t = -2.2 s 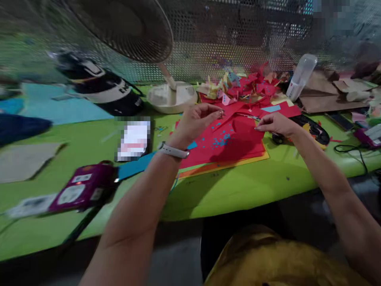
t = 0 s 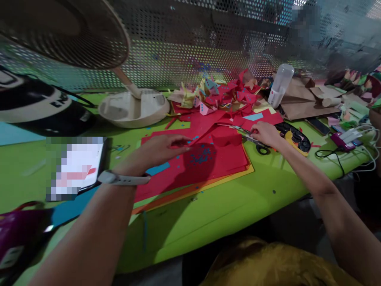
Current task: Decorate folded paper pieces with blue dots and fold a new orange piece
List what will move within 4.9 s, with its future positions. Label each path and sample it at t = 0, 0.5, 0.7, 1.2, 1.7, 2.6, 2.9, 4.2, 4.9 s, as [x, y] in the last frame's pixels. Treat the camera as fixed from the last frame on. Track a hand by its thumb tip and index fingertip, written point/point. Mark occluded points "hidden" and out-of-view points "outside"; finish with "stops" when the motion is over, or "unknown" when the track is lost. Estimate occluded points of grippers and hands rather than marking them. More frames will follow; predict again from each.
red paper strip with blue dots: [205, 126] [207, 124] [208, 122] [212, 122] [210, 122] [211, 119] [209, 121] [208, 127] [208, 127]
yellow hot glue gun: [290, 138] [288, 142] [288, 143] [288, 143] [290, 143] [269, 128] [255, 137] [254, 149] [252, 149]
left hand: [193, 147]/[193, 144] [200, 146]/[199, 141] [206, 147]/[207, 136] [218, 142]/[218, 139] [220, 141]/[216, 142] [218, 136]/[216, 140] [218, 145]/[216, 141] [221, 152]/[217, 152] [221, 154]/[217, 153]
right hand: [251, 135]/[251, 134] [264, 130]/[261, 128] [293, 145]/[291, 140] [290, 151]/[293, 142] [290, 149]/[294, 143] [260, 134]/[261, 139] [241, 149]/[248, 149] [246, 162]/[253, 163] [239, 163]/[250, 164]

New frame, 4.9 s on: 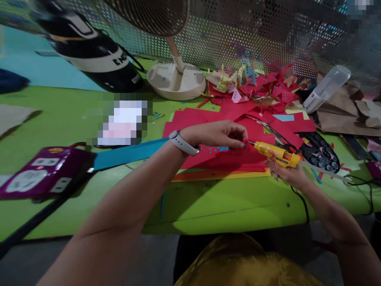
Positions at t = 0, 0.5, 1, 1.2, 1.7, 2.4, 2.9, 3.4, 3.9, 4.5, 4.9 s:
red paper strip with blue dots: [241, 119] [241, 120] [241, 120] [241, 120] [241, 119] [244, 114] [244, 115] [240, 115] [227, 117] [208, 123] [207, 125]
yellow hot glue gun: [278, 154] [278, 155] [278, 155] [278, 155] [278, 155] [292, 153] [321, 165] [301, 160] stops
metal tweezers: [279, 136] [279, 136] [279, 136] [279, 136] [279, 136] [279, 136] [279, 136] [279, 136] [273, 130] [259, 132] [251, 139]
left hand: [247, 150]/[242, 147] [247, 149]/[242, 148] [247, 149]/[243, 147] [246, 149]/[242, 147] [246, 149]/[242, 148] [244, 146]/[239, 145] [235, 135]/[234, 131] [227, 134]/[226, 129] [212, 146]/[207, 139] [196, 133]/[191, 130] [197, 135]/[191, 132]

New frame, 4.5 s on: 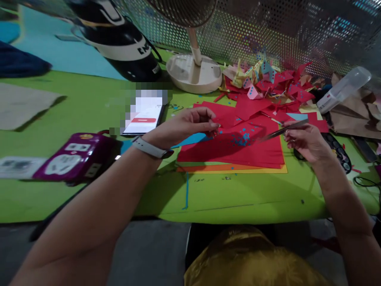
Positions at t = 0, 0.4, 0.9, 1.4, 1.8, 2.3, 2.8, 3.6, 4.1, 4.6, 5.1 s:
red paper strip with blue dots: [230, 118] [228, 120] [234, 123] [236, 124] [236, 124] [236, 124] [246, 127] [250, 133] stops
metal tweezers: [286, 130] [277, 136] [265, 135] [266, 135] [266, 135] [265, 135] [274, 131] [270, 136] stops
left hand: [219, 127]/[213, 124] [219, 129]/[213, 126] [229, 133]/[223, 130] [230, 132]/[222, 130] [230, 132]/[224, 130] [231, 133]/[224, 130] [240, 144]/[233, 141] [245, 153]/[239, 150] stops
right hand: [286, 130]/[285, 126] [264, 141]/[268, 146] [262, 136]/[262, 137] [262, 133]/[262, 137] [261, 133]/[261, 137] [259, 134]/[260, 136] [273, 128]/[273, 132] [266, 134]/[265, 138] [265, 135]/[265, 139] [265, 136]/[264, 140] [268, 135]/[267, 139]

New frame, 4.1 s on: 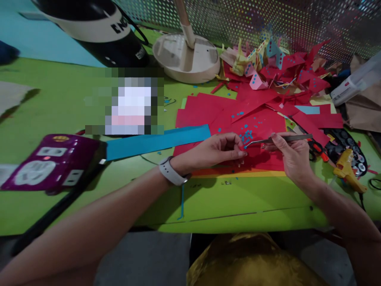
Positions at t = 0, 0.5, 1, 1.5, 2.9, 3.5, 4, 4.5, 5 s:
red paper strip with blue dots: [254, 132] [254, 131] [254, 131] [254, 132] [251, 128] [250, 130] [249, 130] [245, 129] [245, 130]
yellow hot glue gun: [346, 168] [346, 168] [346, 168] [346, 168] [346, 168] [340, 166] [336, 136] [282, 150] [277, 152]
metal tweezers: [279, 140] [280, 140] [282, 140] [290, 137] [288, 141] stops
left hand: [248, 157]/[241, 151] [248, 154]/[240, 152] [246, 156]/[240, 153] [248, 153]/[239, 155] [241, 154]/[232, 142] [241, 154]/[230, 142] [242, 157]/[235, 143] [241, 158]/[234, 147] [242, 158]/[235, 147]
right hand: [273, 135]/[271, 139] [272, 136]/[271, 139] [276, 135]/[274, 139] [283, 136]/[282, 131] [331, 148]/[321, 136] [347, 175]/[345, 165] [317, 148]/[315, 138] [268, 162]/[272, 164] [265, 163]/[273, 166]

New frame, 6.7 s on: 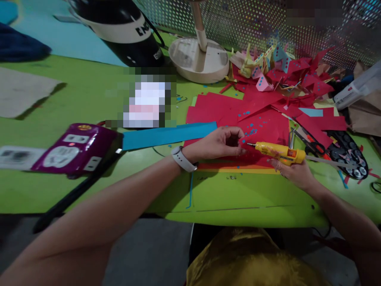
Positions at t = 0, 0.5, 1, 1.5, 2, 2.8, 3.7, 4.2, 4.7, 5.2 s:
red paper strip with blue dots: [252, 129] [254, 129] [253, 122] [252, 117] [246, 110] [239, 104] [244, 112] stops
yellow hot glue gun: [280, 152] [319, 150] [344, 162] [344, 164] [347, 166] stops
metal tweezers: [292, 140] [292, 140] [292, 140] [292, 140] [295, 153] [277, 149] [285, 127] [280, 128] [285, 129] [285, 129]
left hand: [246, 155]/[241, 144] [247, 155]/[240, 142] [245, 146]/[235, 134] [244, 142]/[233, 131] [239, 134]/[228, 124] [236, 125]/[224, 117] [240, 133]/[229, 127] stops
right hand: [267, 161]/[269, 158] [309, 152]/[312, 146] [336, 170]/[346, 159] [346, 167]/[351, 157] [296, 153]/[290, 150] [272, 142]/[274, 145] [277, 125]/[279, 131] [272, 128]/[275, 131] [278, 127]/[280, 131] [276, 128]/[279, 131]

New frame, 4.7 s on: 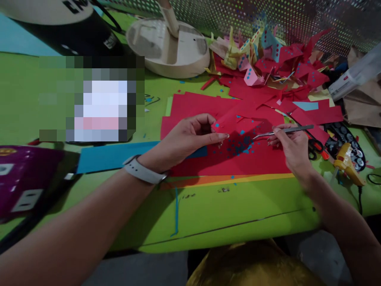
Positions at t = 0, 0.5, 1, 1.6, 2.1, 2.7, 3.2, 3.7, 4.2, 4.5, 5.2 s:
red paper strip with blue dots: [233, 114] [233, 115] [233, 115] [234, 115] [238, 119] stops
metal tweezers: [283, 132] [282, 132] [282, 133] [284, 132] [292, 132] [378, 128] outside [362, 147] [294, 132] [287, 132] [288, 131]
left hand: [230, 139]/[216, 132] [230, 139]/[216, 133] [228, 140]/[215, 132] [228, 140]/[217, 132] [234, 145]/[222, 137] stops
right hand: [273, 126]/[276, 129] [271, 128]/[274, 131] [270, 127]/[273, 131] [273, 126]/[276, 129] [284, 125]/[285, 127] [357, 116]/[361, 112] [380, 147]/outside unknown

